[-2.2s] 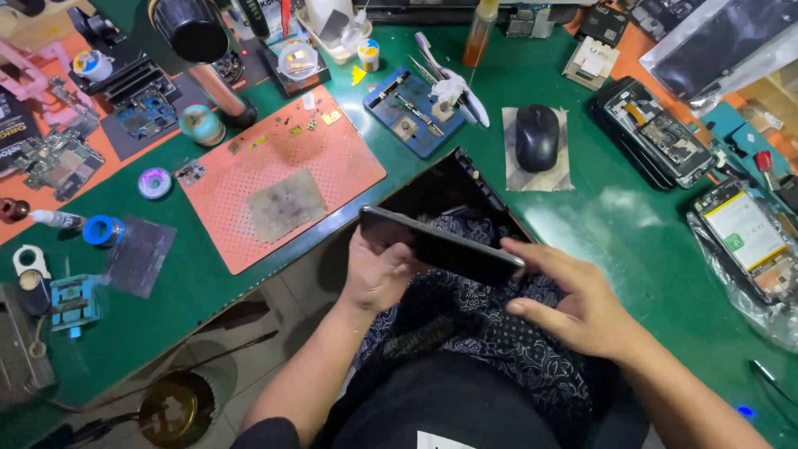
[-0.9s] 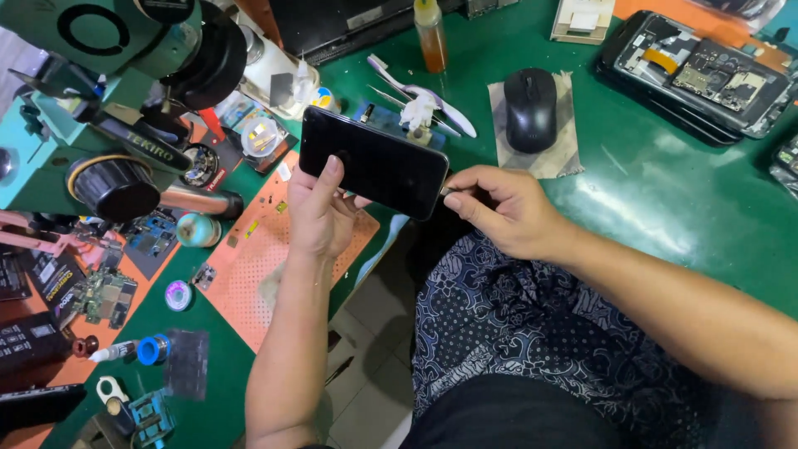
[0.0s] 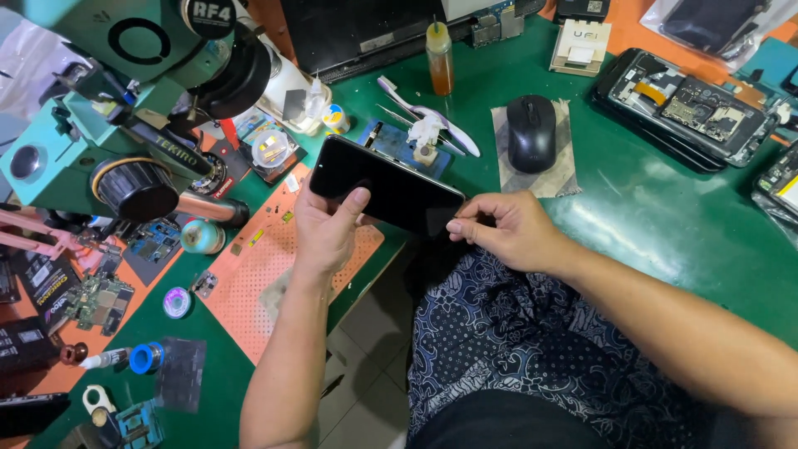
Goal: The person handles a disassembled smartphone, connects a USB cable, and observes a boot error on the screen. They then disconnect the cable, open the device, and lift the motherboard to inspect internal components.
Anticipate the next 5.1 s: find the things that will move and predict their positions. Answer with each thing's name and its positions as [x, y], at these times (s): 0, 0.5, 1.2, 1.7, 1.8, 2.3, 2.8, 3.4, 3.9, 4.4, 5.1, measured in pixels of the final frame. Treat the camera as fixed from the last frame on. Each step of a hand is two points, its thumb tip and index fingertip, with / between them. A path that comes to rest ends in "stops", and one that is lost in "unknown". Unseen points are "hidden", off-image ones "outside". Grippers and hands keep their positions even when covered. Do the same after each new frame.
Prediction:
black USB cable: [459, 221] [461, 224] [452, 231] [456, 231] [456, 230] [454, 231] [455, 232] [456, 233] [458, 236] [455, 238] hidden
black computer mouse: [531, 133] [531, 133] [531, 131] [538, 131] [537, 132] [533, 135] [529, 139] [529, 133] [520, 141] [530, 139] [524, 150]
left hand: [367, 187]/[347, 176] [347, 188]/[353, 186] [355, 187]/[354, 185] [354, 186]/[355, 184] [355, 184]/[353, 182] [353, 185]/[354, 181] [352, 185]/[352, 183] [354, 188]/[354, 184] [355, 187]/[355, 183] [354, 189]/[353, 180] [371, 190]/[371, 183]
right hand: [451, 223]/[451, 230] [457, 224]/[465, 228] [505, 148]/[518, 101] [525, 150]/[526, 114] [524, 156]/[522, 118] [519, 151]/[519, 123] [509, 150]/[519, 106] [480, 180]/[496, 134] [510, 154]/[516, 113] [517, 153]/[523, 117] [422, 258]/[410, 208]

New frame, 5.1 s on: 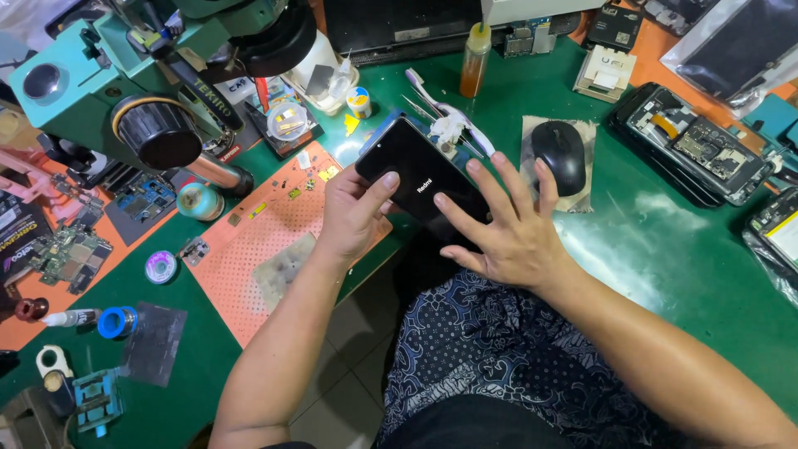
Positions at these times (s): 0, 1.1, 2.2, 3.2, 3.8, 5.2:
black smartphone with open back: [424, 182] [428, 223] [436, 192] [419, 175] [417, 173] [429, 181]
black USB cable: hidden hidden hidden [470, 237] [470, 233] [463, 255]
left hand: [395, 176]/[396, 169] [402, 226]/[400, 203] [418, 188]/[407, 170] [395, 177]/[384, 162] [393, 174]/[380, 161] [390, 175]/[401, 164]
right hand: [441, 250]/[436, 197] [464, 241]/[476, 225] [466, 224]/[479, 206] [543, 171]/[552, 132] [537, 166]/[544, 129] [481, 232]/[479, 215]

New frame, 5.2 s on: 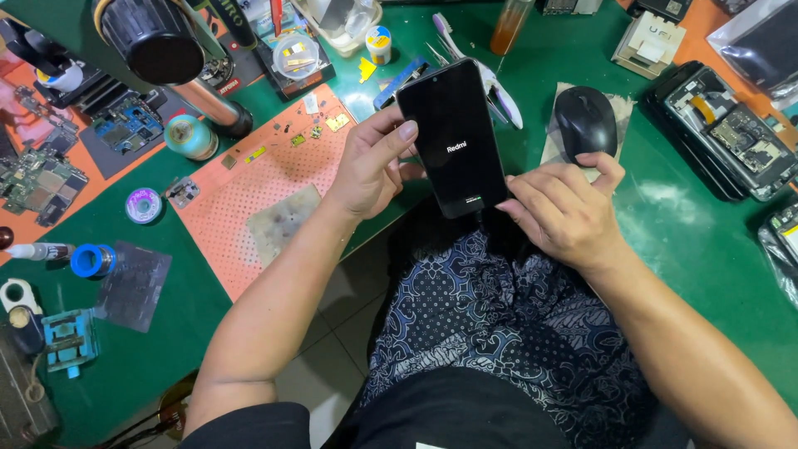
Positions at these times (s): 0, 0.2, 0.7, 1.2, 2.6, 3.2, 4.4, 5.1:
left hand: [413, 126]/[425, 116] [420, 136]/[428, 120] [432, 138]/[435, 114] stops

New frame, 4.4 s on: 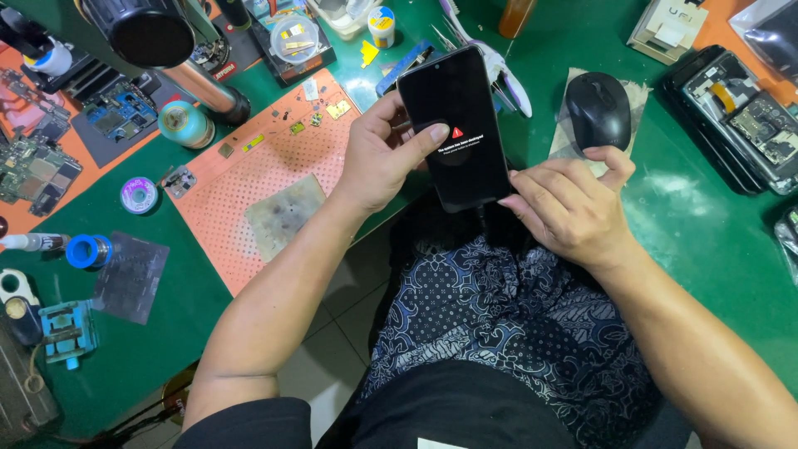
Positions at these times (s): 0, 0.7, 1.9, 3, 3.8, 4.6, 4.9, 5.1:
black smartphone with open back: [455, 130] [456, 130] [456, 129] [456, 128] [453, 117] [424, 97] [423, 99] [419, 103]
black USB cable: [481, 217] [482, 217] [484, 216] [484, 215] [504, 196] [527, 176] [520, 164] hidden
left hand: [444, 130]/[435, 108] [445, 128]/[436, 108] [444, 132]/[434, 109] [444, 131]/[435, 108] [436, 125]/[417, 88] [399, 92]/[392, 70] [397, 96]/[390, 71] [395, 99]/[392, 66]
right hand: [506, 193]/[509, 176] [508, 191]/[510, 175] [509, 189]/[512, 173] [510, 190]/[512, 174] [489, 186]/[517, 198] [529, 171]/[533, 163] [512, 158]/[511, 152] [500, 145]/[499, 144]

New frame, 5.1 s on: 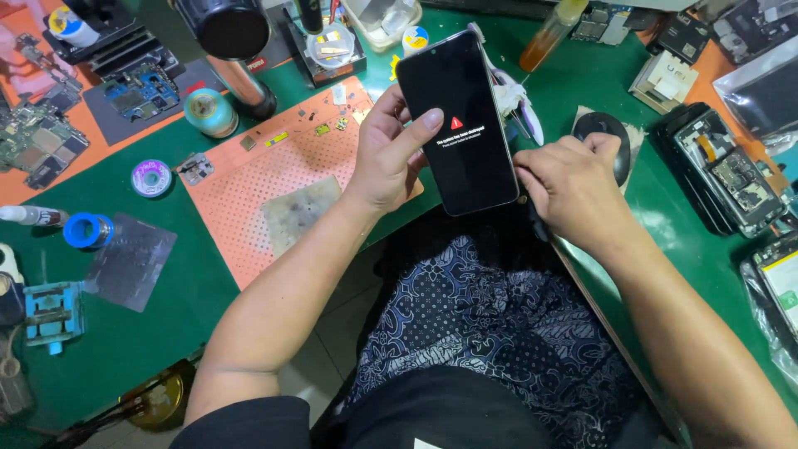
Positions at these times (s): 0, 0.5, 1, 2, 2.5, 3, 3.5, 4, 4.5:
black smartphone with open back: [458, 123] [460, 138] [505, 216] [724, 321] [730, 328] [745, 320] outside [679, 365] [655, 408]
phone motherboard: hidden hidden hidden [754, 298] [766, 309] [791, 301] [754, 313] [709, 327] [680, 384]
left hand: [438, 117]/[434, 86] [441, 124]/[436, 102] [498, 180]/[495, 77] [755, 288]/[731, 317] [766, 298]/[754, 325] [768, 284]/[791, 313] outside/[793, 285] [710, 316]/[722, 355] [711, 369]/[713, 412]
right hand: [518, 169]/[517, 168] [516, 185]/[528, 188] [535, 354]/[595, 281] [795, 441]/outside outside outside outside outside outside

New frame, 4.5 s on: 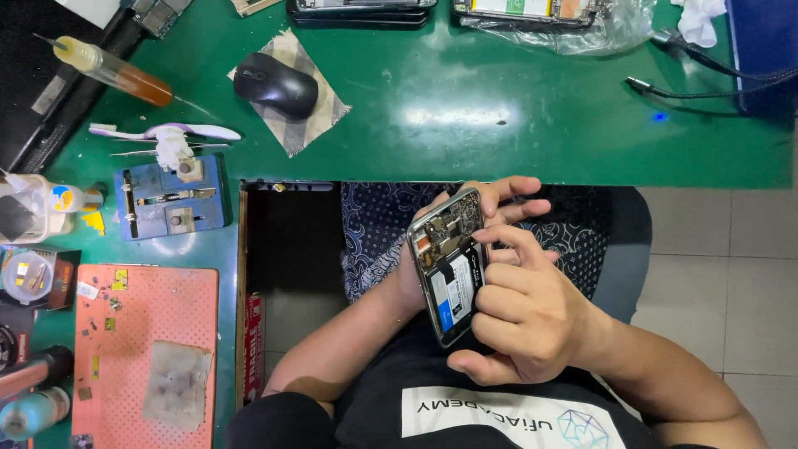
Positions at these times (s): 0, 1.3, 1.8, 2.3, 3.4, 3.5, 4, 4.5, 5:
black smartphone with open back: [448, 267] [450, 276] [449, 269] [449, 271] [465, 295] [465, 296] [440, 270] [435, 274] [432, 272]
phone motherboard: [446, 228] [446, 236] [447, 233] [448, 236] [465, 255] [465, 255] [479, 306] [484, 302] [481, 298]
left hand: [450, 194]/[488, 218] [448, 204]/[494, 218] [446, 199]/[486, 215] [448, 204]/[486, 221] [443, 227]/[490, 220] [441, 227]/[487, 218] [437, 350]/[470, 201] [465, 359]/[447, 198] [467, 351]/[441, 197]
right hand: [450, 361]/[498, 333] [474, 312]/[476, 247] [487, 310]/[488, 248] [475, 248]/[476, 248] [474, 269]/[478, 239] [468, 273]/[475, 238] [510, 314]/[493, 317] [510, 306]/[496, 313] [504, 300]/[496, 308]

